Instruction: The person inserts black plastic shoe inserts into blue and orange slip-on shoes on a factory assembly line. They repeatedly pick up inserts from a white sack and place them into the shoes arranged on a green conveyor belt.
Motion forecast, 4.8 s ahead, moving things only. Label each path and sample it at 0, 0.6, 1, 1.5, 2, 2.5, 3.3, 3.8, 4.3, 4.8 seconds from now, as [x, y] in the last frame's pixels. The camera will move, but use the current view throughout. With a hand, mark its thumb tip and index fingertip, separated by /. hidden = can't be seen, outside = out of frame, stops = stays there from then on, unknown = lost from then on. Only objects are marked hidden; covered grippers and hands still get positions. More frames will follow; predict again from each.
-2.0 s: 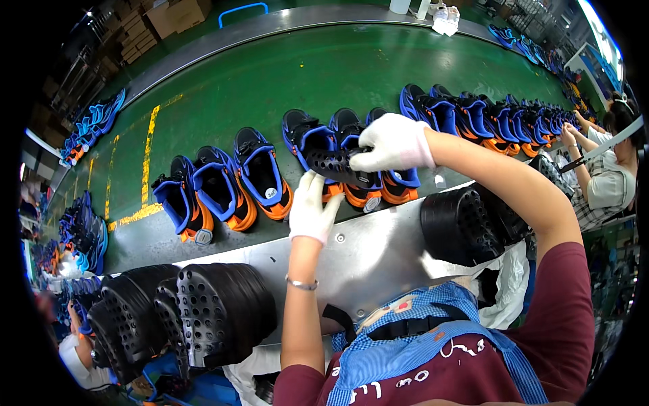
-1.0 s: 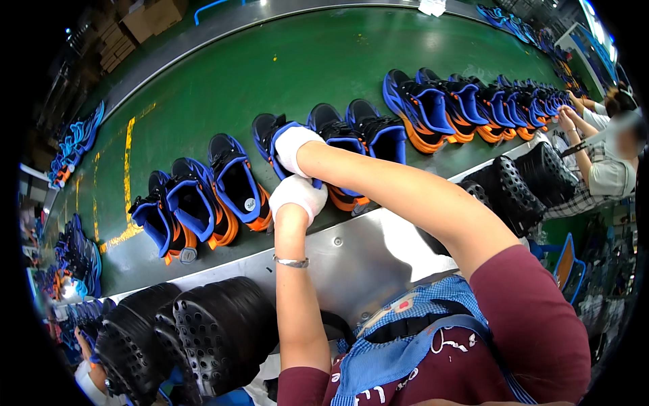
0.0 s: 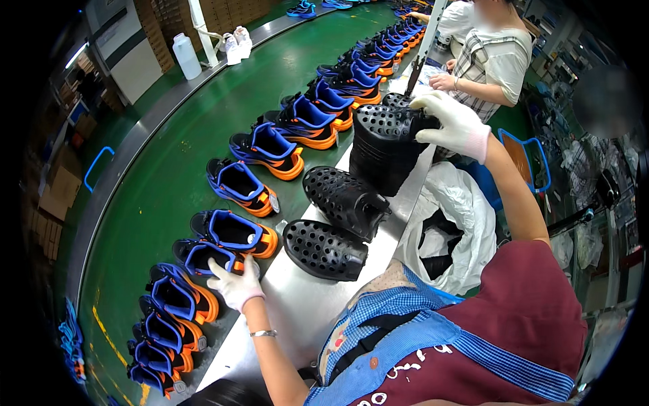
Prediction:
black, blue and orange shoe: [208, 259] [208, 259] [208, 259] [208, 259] [207, 265] [203, 260] [191, 271] stops
black perforated plastic insert: [390, 122] [401, 112] [262, 248] [225, 303] [209, 265] hidden hidden hidden hidden hidden
black perforated plastic insert: hidden hidden hidden hidden hidden hidden [394, 121] [400, 114] [400, 111] [370, 76]
left hand: [249, 259]/[209, 259] [244, 277]/[226, 274] [222, 283]/[204, 245] [188, 305]/[200, 287] [245, 277]/[232, 271] [256, 266]/[251, 272] [218, 282]/[206, 281] [212, 284]/[191, 271] [236, 274]/[220, 264] [251, 257]/[233, 241]
right hand: [422, 135]/[416, 109] [430, 122]/[427, 100] [316, 237]/[285, 205] [243, 303]/[246, 278] [217, 263]/[224, 248] [216, 261]/[214, 258] [339, 99]/[334, 88] [436, 115]/[435, 98] [437, 113]/[436, 97] [404, 97]/[403, 71]

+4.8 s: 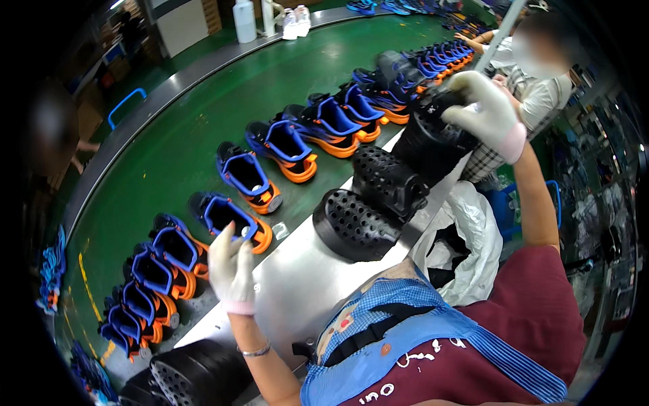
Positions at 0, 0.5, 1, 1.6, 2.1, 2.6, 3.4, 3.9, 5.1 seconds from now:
black, blue and orange shoe: [229, 221] [229, 221] [229, 221] [215, 222] [213, 224] [206, 227] stops
black perforated plastic insert: [416, 86] [241, 256] [241, 225] hidden hidden hidden hidden hidden hidden
black perforated plastic insert: hidden hidden hidden hidden [442, 113] [448, 118] [461, 95] [276, 229] hidden
left hand: [247, 249]/[231, 229] [236, 258]/[240, 241] [259, 248]/[243, 239] [271, 236]/[263, 237] [257, 237]/[246, 241] [225, 252]/[203, 233] [251, 225]/[237, 211] [245, 223]/[261, 198] [282, 206]/[277, 203]
right hand: [446, 117]/[450, 90] [276, 260]/[275, 233] [257, 216]/[271, 201] [214, 229]/[219, 227] [244, 231]/[248, 218] [471, 122]/[468, 106] [487, 115]/[485, 93] [316, 229]/[301, 200] [256, 193]/[264, 186]

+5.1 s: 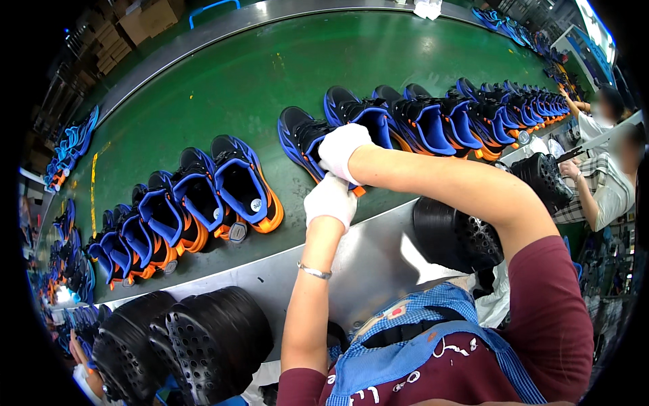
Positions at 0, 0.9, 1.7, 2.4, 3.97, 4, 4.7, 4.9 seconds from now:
black, blue and orange shoe: [310, 147] [310, 151] [307, 165] stops
black, blue and orange shoe: [360, 117] [360, 117] [360, 117] [360, 117] [341, 131] [341, 132] [349, 143] [347, 148]
black perforated plastic insert: [548, 178] hidden [538, 172] [438, 177] hidden hidden hidden hidden
left hand: [349, 190]/[344, 183] [340, 184]/[330, 187] [326, 199]/[319, 170] [444, 207]/[414, 152] [386, 172]/[371, 172] [386, 173]/[370, 173] [376, 169]/[360, 170] [370, 175]/[353, 177]
right hand: [327, 164]/[337, 159] [515, 147]/[510, 134] [559, 197]/[566, 186] [507, 206]/[511, 177] [339, 128]/[345, 133] [339, 130]/[347, 134] [471, 169]/[463, 167] [466, 168]/[463, 168]

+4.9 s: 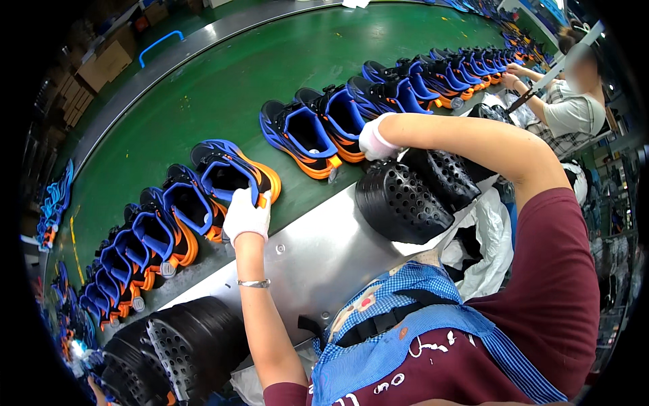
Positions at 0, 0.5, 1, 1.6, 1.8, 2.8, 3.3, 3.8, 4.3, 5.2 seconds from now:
black, blue and orange shoe: [235, 173] [241, 171] [240, 175] [236, 173] [229, 178] [217, 173] stops
black, blue and orange shoe: [300, 139] [300, 139] [300, 139] [300, 139] [300, 139] [287, 137] [285, 141] [280, 135] [280, 135] [270, 138]
black perforated plastic insert: hidden [463, 106] [470, 159] [475, 155] stops
black perforated plastic insert: [494, 134] [494, 134] [494, 134] [494, 134] [492, 125] [496, 126] [495, 131] [475, 112] [305, 180] hidden
left hand: [267, 191]/[254, 197] [268, 196]/[250, 176] [260, 199]/[242, 180] [244, 196]/[235, 184] [244, 200]/[234, 188] [303, 163]/[295, 151] [300, 166]/[292, 151] [347, 154]/[316, 119] [271, 163]/[285, 154] [324, 164]/[309, 159]
right hand: [377, 156]/[377, 155] [473, 106]/[462, 108] [486, 179]/[479, 170] [533, 153]/[533, 142] [520, 147]/[519, 128] [515, 147]/[517, 127] [513, 150]/[518, 130] [505, 136]/[505, 105] [343, 187]/[355, 167] [290, 147]/[291, 143]

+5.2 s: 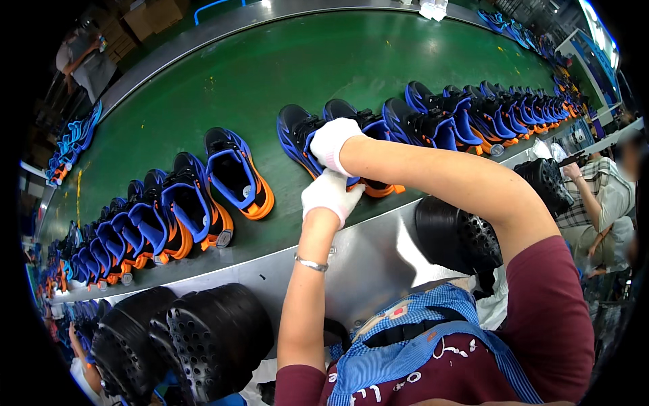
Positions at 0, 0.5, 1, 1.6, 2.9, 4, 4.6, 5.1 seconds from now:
black, blue and orange shoe: [306, 142] [308, 141] [305, 150] [282, 161] [293, 169] stops
black, blue and orange shoe: [361, 124] [361, 124] [361, 124] [361, 124] [361, 124] [332, 141] [341, 141] [311, 152]
black perforated plastic insert: [551, 183] [551, 183] [551, 183] [535, 182] [371, 178] hidden hidden hidden
left hand: [361, 184]/[345, 173] [357, 179]/[340, 179] [335, 180]/[320, 186] [311, 188]/[290, 173] [386, 191]/[384, 164] [385, 186]/[373, 178] [374, 178]/[362, 182] [332, 179]/[320, 186]
right hand: [328, 158]/[328, 151] [326, 152]/[328, 145] [572, 161]/[571, 149] [558, 204]/[566, 192] [434, 209]/[440, 180] [340, 151]/[343, 149] [390, 169]/[391, 160] [575, 192]/[571, 187]

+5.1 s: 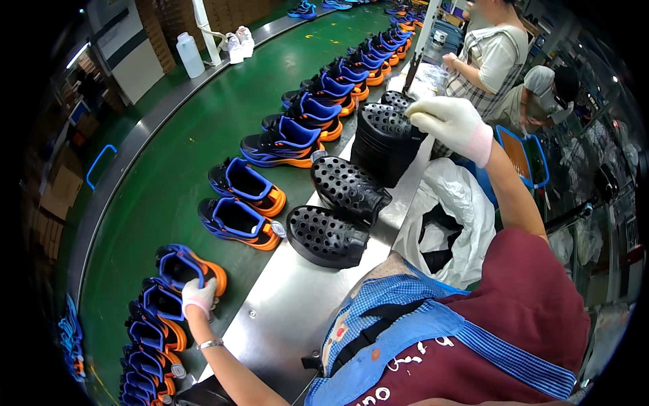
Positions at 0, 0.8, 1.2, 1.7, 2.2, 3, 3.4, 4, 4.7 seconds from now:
black, blue and orange shoe: [191, 270] [183, 275] [177, 280] stops
black, blue and orange shoe: [239, 223] [239, 223] [239, 223] [239, 223] [239, 223] [239, 223] [215, 234] [214, 233] [195, 253]
black perforated plastic insert: [390, 120] [391, 122] [406, 113] [401, 108] [304, 216] [255, 227] hidden hidden hidden
left hand: [214, 280]/[212, 290] [202, 286]/[187, 277] [186, 273]/[169, 259] [207, 270]/[194, 255] [250, 234]/[237, 187] [257, 255]/[244, 244] [262, 245]/[253, 241] [272, 240]/[265, 248] [220, 265]/[209, 264]
right hand: [413, 119]/[408, 116] [425, 128]/[420, 108] [441, 122]/[440, 103] [434, 120]/[437, 101] [374, 209]/[355, 171] [258, 231]/[268, 207] [237, 233]/[240, 227] [229, 236]/[230, 232] [446, 91]/[445, 87]

